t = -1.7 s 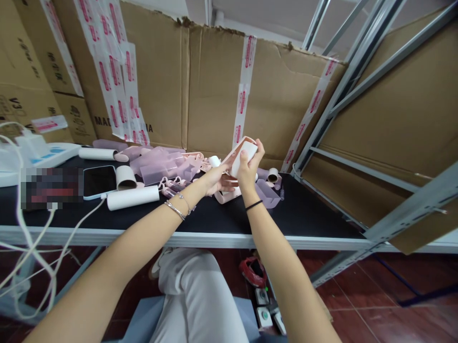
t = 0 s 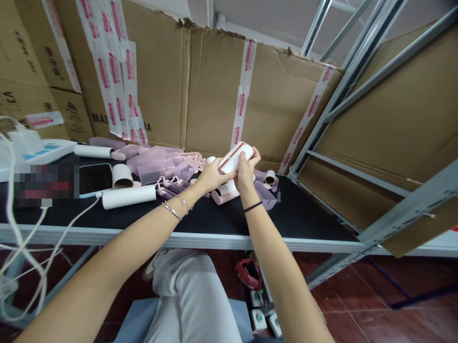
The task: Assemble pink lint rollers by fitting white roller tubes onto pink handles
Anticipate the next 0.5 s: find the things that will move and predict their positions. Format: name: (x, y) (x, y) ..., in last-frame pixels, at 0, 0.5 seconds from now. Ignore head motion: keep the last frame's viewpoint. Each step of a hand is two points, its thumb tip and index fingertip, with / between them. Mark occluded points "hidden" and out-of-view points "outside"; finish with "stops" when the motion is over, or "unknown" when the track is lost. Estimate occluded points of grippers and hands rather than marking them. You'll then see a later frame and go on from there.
left hand: (235, 175)/(229, 165) (194, 162)/(188, 159)

